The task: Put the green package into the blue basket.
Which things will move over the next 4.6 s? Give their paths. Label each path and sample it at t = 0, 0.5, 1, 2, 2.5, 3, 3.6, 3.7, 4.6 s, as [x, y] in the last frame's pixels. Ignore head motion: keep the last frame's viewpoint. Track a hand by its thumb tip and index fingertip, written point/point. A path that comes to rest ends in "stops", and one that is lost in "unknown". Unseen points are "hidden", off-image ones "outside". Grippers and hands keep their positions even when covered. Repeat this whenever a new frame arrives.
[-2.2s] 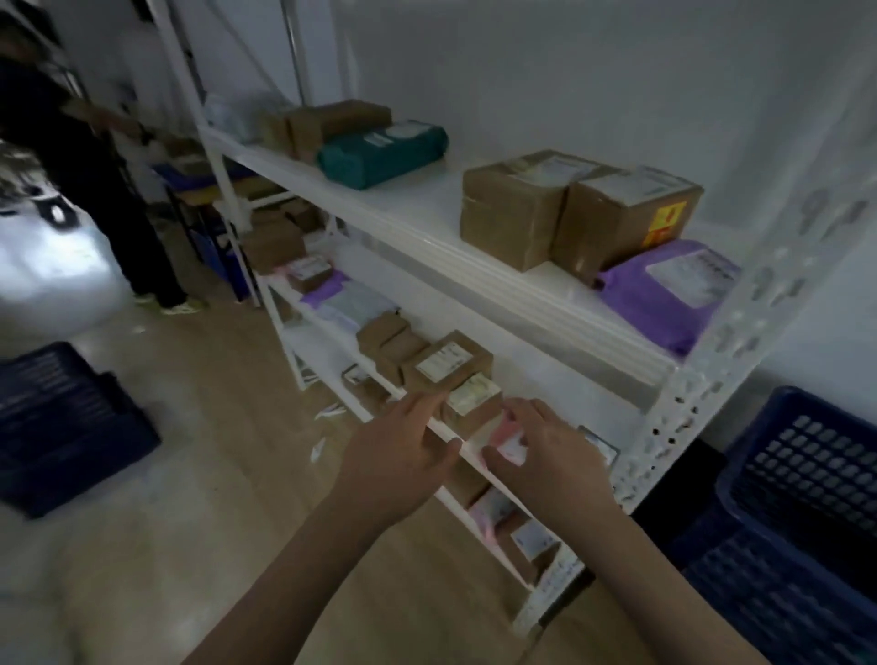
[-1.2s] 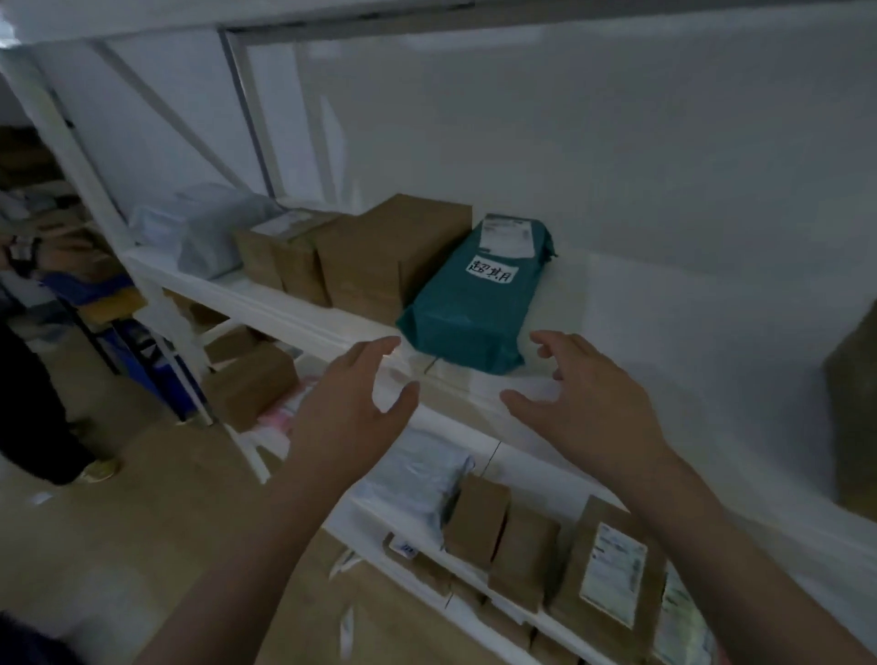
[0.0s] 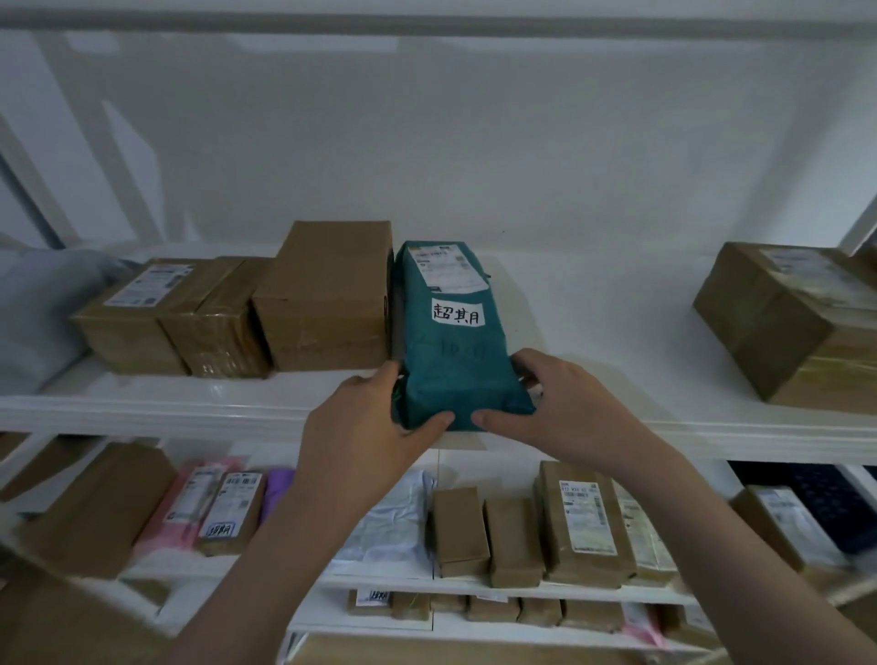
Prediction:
green package: [456, 333] [455, 318] [470, 220] outside outside outside outside outside outside
left hand: [451, 416]/[415, 385] [470, 412]/[448, 348] [471, 374]/[429, 299] outside outside outside outside outside outside
right hand: [469, 413]/[492, 373] [461, 414]/[470, 352] [492, 382]/[533, 279] outside outside outside outside outside outside

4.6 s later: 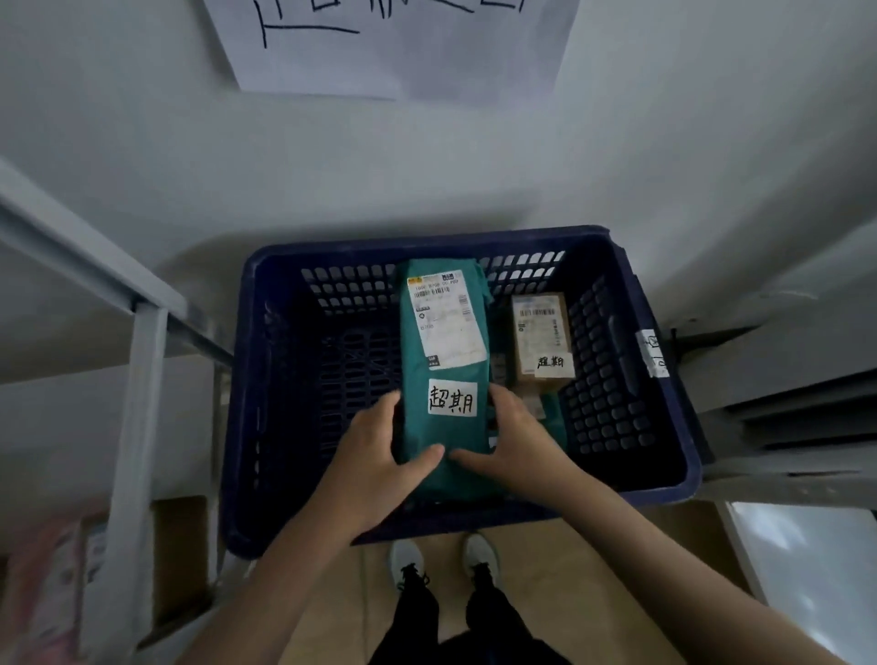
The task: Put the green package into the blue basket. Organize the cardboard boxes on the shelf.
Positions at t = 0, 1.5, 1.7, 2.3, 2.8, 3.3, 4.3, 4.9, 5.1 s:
green package: [447, 373] [440, 400] [440, 400] [440, 400] hidden hidden hidden hidden hidden
left hand: [443, 445]/[417, 390] [445, 430]/[414, 360] [432, 484]/[385, 402] outside unknown
right hand: [450, 451]/[472, 383] [488, 406]/[496, 345] [484, 444]/[485, 372] outside unknown

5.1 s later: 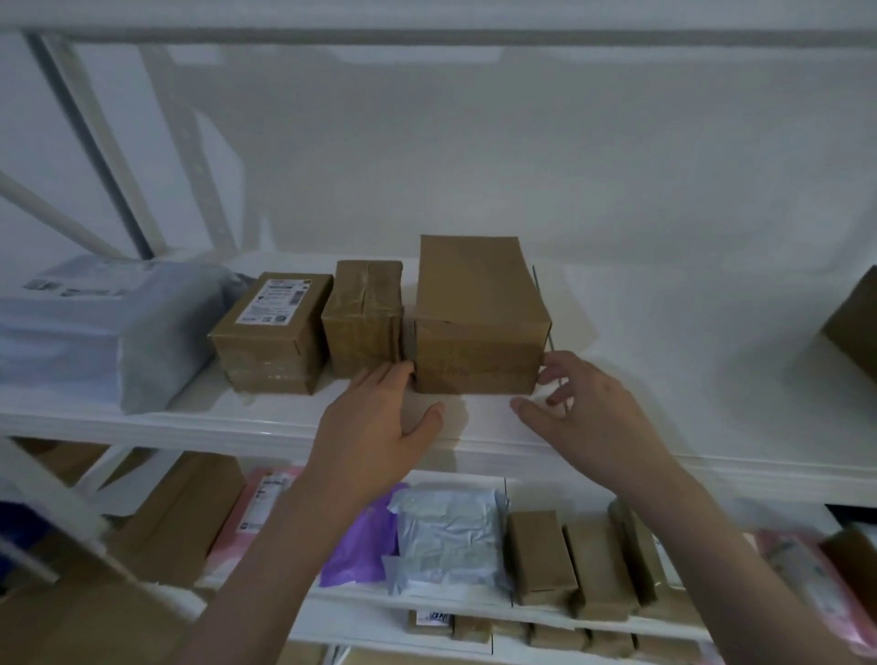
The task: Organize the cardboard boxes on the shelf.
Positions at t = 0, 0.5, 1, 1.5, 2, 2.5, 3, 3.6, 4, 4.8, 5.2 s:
large cardboard box: [478, 314] [562, 350] [528, 347] [479, 318] [594, 323] [559, 312] [492, 309] [506, 311] [532, 251] [644, 315] [779, 341]
left hand: [440, 401]/[420, 370] [533, 406]/[505, 331] [495, 393]/[479, 332] [440, 389]/[410, 344] [578, 415]/[561, 389] [571, 351]/[543, 261] [459, 364]/[439, 338] [495, 373]/[476, 319] [511, 359]/[486, 290] [642, 398]/[617, 330] [803, 402]/[762, 330]
right hand: [511, 399]/[534, 367] [632, 462]/[637, 424] [596, 452]/[602, 429] [543, 395]/[545, 363] [654, 395]/[670, 343] [617, 328]/[637, 272] [530, 351]/[541, 301] [540, 379]/[562, 325] [578, 359]/[623, 292] [712, 394]/[754, 331] outside

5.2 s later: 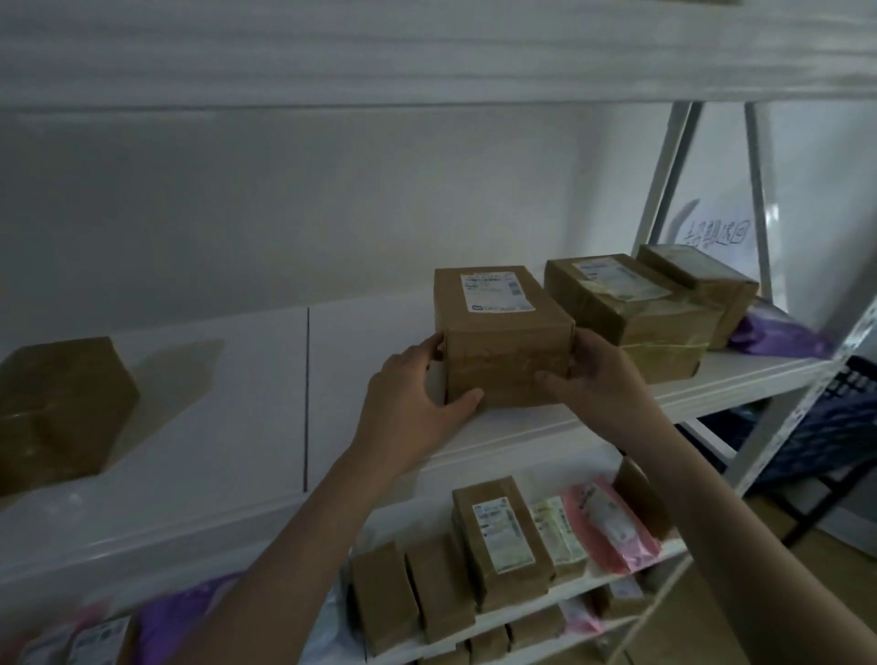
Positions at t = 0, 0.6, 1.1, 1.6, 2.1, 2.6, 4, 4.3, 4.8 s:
large cardboard box: [500, 335] [534, 332] stops
small taped cardboard box: [62, 410] [62, 410] [62, 410] [62, 410] [86, 410] [245, 402] [250, 389] [193, 403] [186, 395]
left hand: [482, 388]/[451, 334] [450, 413]/[439, 376] [35, 528]/[49, 483] outside [25, 493]/[2, 441] [184, 466]/[150, 385] [207, 493]/[179, 461] [97, 509]/[79, 490] [112, 480]/[98, 424]
right hand: [534, 376]/[542, 340] [534, 414]/[538, 417] [129, 498]/[152, 464] [6, 506]/[74, 422] [44, 485]/[85, 429] [234, 485]/[257, 439] [225, 446]/[242, 389] [141, 448]/[168, 383] [127, 466]/[154, 403]

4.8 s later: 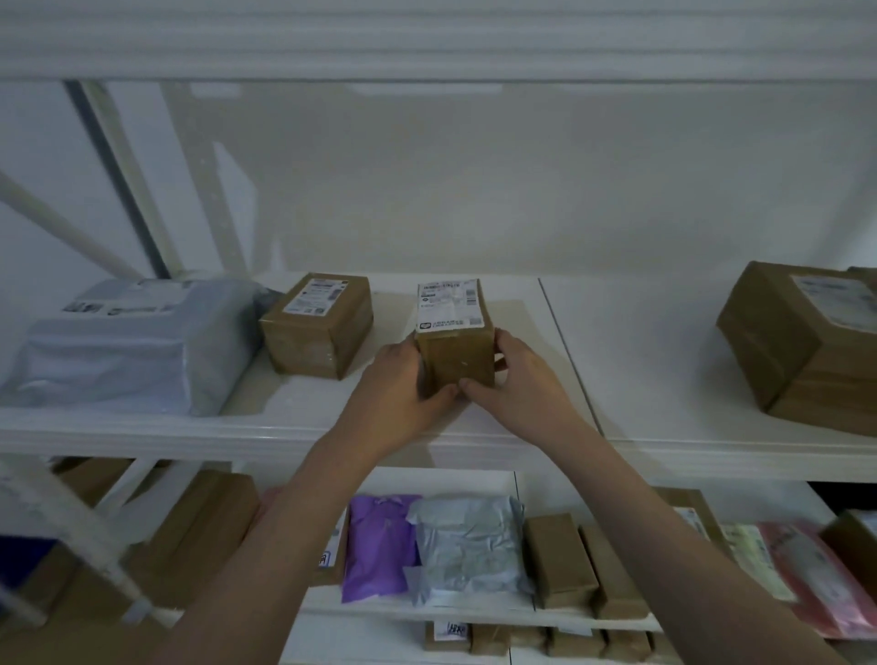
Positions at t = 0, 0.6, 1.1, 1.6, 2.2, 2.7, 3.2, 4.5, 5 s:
small taped cardboard box: [454, 335] [502, 273] [550, 327] [656, 343] [689, 343] stops
small cardboard box with white label: [317, 324] [317, 324] [317, 324] [317, 324] [317, 324] [317, 324] [317, 324] [461, 331] [485, 323]
left hand: [460, 388]/[442, 342] [482, 352]/[463, 293] [547, 399]/[533, 338] [672, 390]/[651, 349] [660, 417]/[637, 383] [352, 402]/[341, 376] [302, 373]/[264, 325] [443, 393]/[423, 338] [467, 393]/[444, 337]
right hand: [462, 380]/[476, 334] [534, 357]/[552, 299] [579, 395]/[601, 332] [688, 391]/[712, 350] [696, 456]/[736, 389] [421, 411]/[433, 363] [324, 376]/[345, 332] [478, 395]/[497, 320] [514, 398]/[539, 311]

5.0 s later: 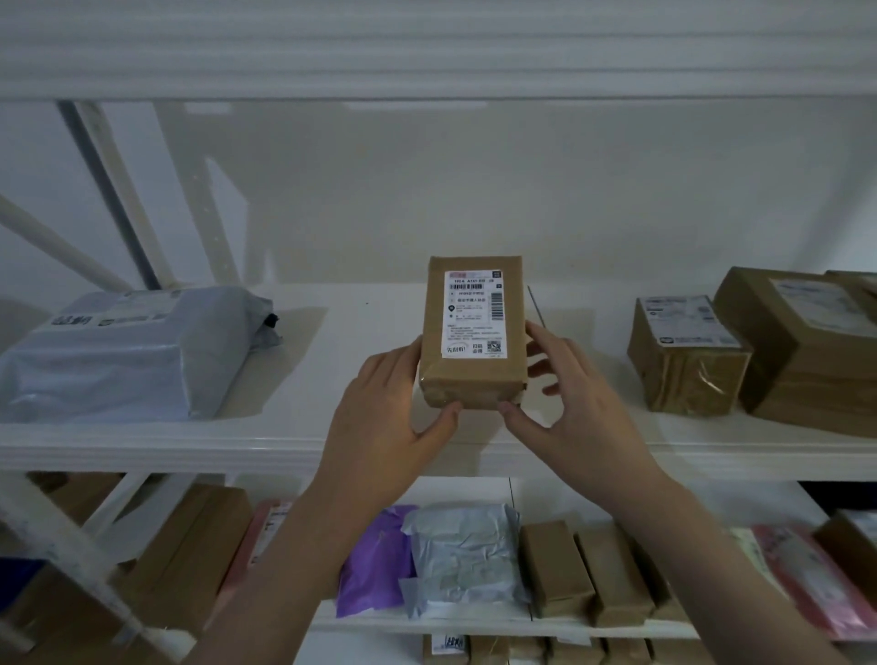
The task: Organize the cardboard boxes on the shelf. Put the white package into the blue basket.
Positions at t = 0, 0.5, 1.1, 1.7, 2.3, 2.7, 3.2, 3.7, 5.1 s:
small cardboard box with white label: [474, 330] [530, 369] [592, 365] [599, 362] [599, 362] [599, 362] [599, 362] [599, 362] hidden
white plastic package: [134, 354] [134, 354] [134, 354] [134, 354] [134, 354] [134, 354] [166, 349] [187, 388] [441, 321]
left hand: [456, 399]/[432, 345] [514, 424]/[494, 372] [594, 420]/[565, 375] [480, 450]/[461, 411] [120, 443]/[115, 412] [25, 427]/outside [80, 379]/[53, 373] [62, 437]/[53, 394] [328, 398]/[314, 329]
right hand: [502, 404]/[524, 318] [559, 424]/[573, 359] [669, 465]/[677, 423] [567, 471]/[565, 442] [288, 431]/[304, 385] [176, 420]/[221, 358] [159, 391]/[200, 336] [187, 426]/[228, 365] [430, 441]/[504, 346]

